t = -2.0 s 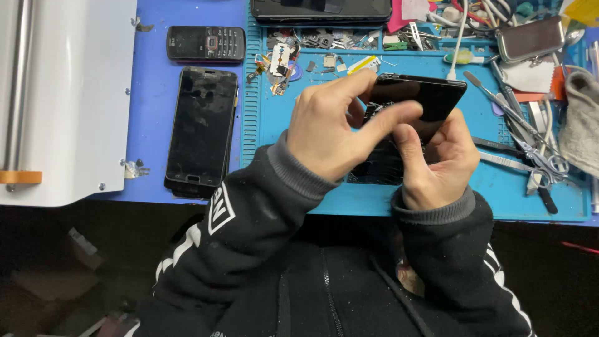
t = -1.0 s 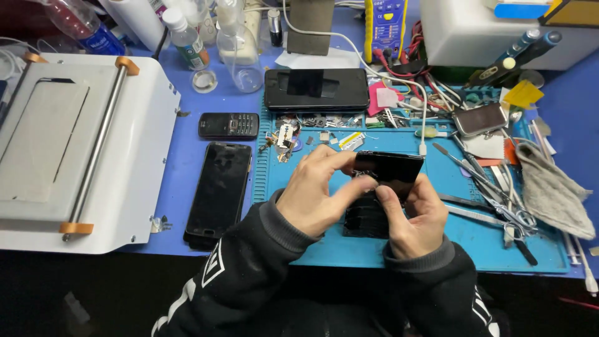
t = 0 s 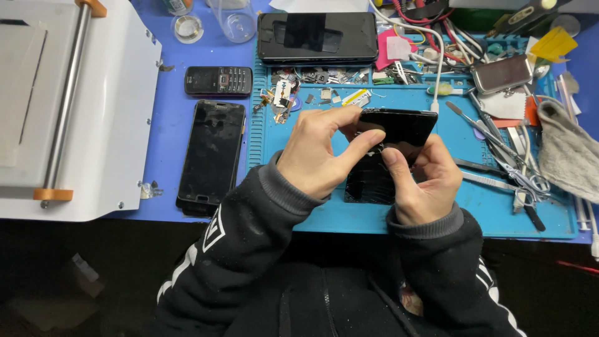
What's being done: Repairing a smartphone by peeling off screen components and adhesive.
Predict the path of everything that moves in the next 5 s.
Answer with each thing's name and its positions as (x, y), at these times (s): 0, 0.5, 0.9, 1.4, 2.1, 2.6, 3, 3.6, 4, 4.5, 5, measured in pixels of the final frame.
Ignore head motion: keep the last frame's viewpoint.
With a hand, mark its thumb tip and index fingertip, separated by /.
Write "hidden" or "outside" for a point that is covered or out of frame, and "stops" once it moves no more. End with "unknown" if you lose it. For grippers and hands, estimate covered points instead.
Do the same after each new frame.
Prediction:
left hand: (379, 139)/(375, 126) (378, 136)/(366, 130) (385, 150)/(377, 129) (376, 151)/(376, 130) (371, 147)/(367, 132) (372, 143)/(368, 131) (377, 137)/(366, 132) (381, 138)/(374, 131) (367, 149)/(368, 131) (370, 141)/(371, 128) (376, 135)/(368, 131)

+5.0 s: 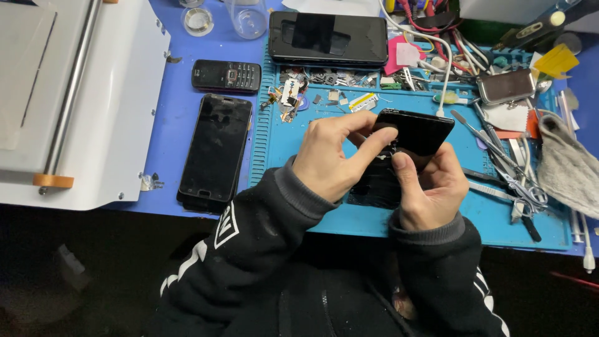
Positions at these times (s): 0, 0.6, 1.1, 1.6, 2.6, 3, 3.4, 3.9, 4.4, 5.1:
left hand: (390, 138)/(381, 134) (388, 141)/(380, 137) (392, 158)/(392, 135) (382, 159)/(386, 127) (371, 136)/(371, 131) (373, 138)/(370, 134) stops
right hand: (398, 157)/(411, 141) (397, 157)/(409, 142) (397, 156)/(409, 143) (399, 156)/(410, 142) (386, 145)/(405, 118) (395, 132)/(402, 118) (400, 144)/(405, 120) (395, 149)/(408, 124) (392, 152)/(408, 127) (395, 143)/(398, 144)

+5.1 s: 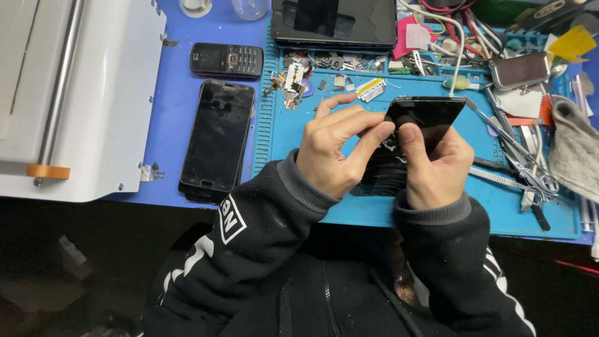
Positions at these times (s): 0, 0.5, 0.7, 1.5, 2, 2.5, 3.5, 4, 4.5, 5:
black smartphone with peeling screen adhesive: (407, 144) (409, 145) (410, 147) (411, 148) (408, 146) (409, 151) (391, 149) (396, 146) stops
left hand: (386, 132)/(386, 125) (388, 131)/(386, 127) (387, 133)/(386, 128) (388, 133)/(388, 129) (384, 131)/(384, 126) (385, 135)/(386, 130) (375, 130)/(377, 118) (374, 130)/(371, 122) (374, 129)/(369, 127) (375, 134)/(366, 137)
right hand: (406, 132)/(408, 132) (407, 130)/(410, 120) (400, 139)/(412, 121) (401, 150)/(411, 131) (392, 149)/(408, 124) (399, 137)/(409, 121) (390, 137)/(398, 130) (387, 140)/(396, 127) (389, 128)/(400, 112) (393, 136)/(398, 128)

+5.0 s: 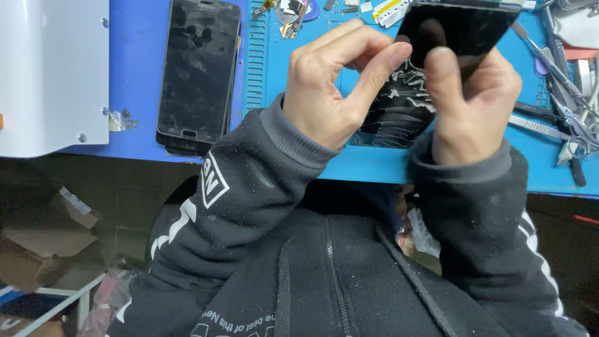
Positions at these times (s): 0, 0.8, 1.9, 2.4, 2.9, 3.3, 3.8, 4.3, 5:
left hand: (402, 54)/(388, 60) (399, 59)/(397, 51) (397, 58)/(392, 50) (393, 46)/(388, 54) (397, 46)/(396, 38) (413, 63)/(413, 32) (412, 70)/(413, 30) (406, 73)/(411, 29) (418, 81)/(423, 6)
right hand: (424, 59)/(431, 47) (417, 67)/(427, 44) (424, 77)/(429, 67) (422, 70)/(429, 60) (414, 77)/(425, 55) (418, 72)/(430, 54) stops

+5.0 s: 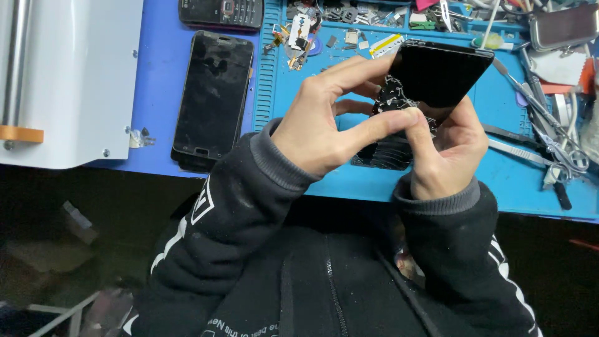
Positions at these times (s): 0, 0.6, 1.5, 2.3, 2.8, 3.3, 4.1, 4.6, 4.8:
left hand: (404, 119)/(407, 61) (389, 98)/(395, 71) (392, 89)/(392, 74) (385, 99)/(393, 77) (383, 107)/(393, 82) (387, 102)/(391, 85) (388, 112)/(396, 83) (383, 115)/(395, 77) (389, 86)/(392, 73)

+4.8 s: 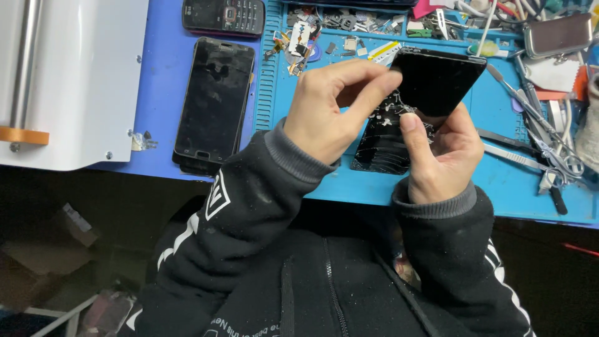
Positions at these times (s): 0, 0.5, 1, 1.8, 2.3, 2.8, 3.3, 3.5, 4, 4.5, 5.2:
left hand: (391, 87)/(394, 74) (396, 94)/(398, 81) (387, 108)/(397, 78) (393, 94)/(396, 92) (397, 115)/(401, 100) (391, 114)/(396, 100) (386, 124)/(397, 100) (397, 92)/(401, 85) (394, 98)/(398, 87) (396, 110)/(402, 86) (396, 74)/(404, 72)

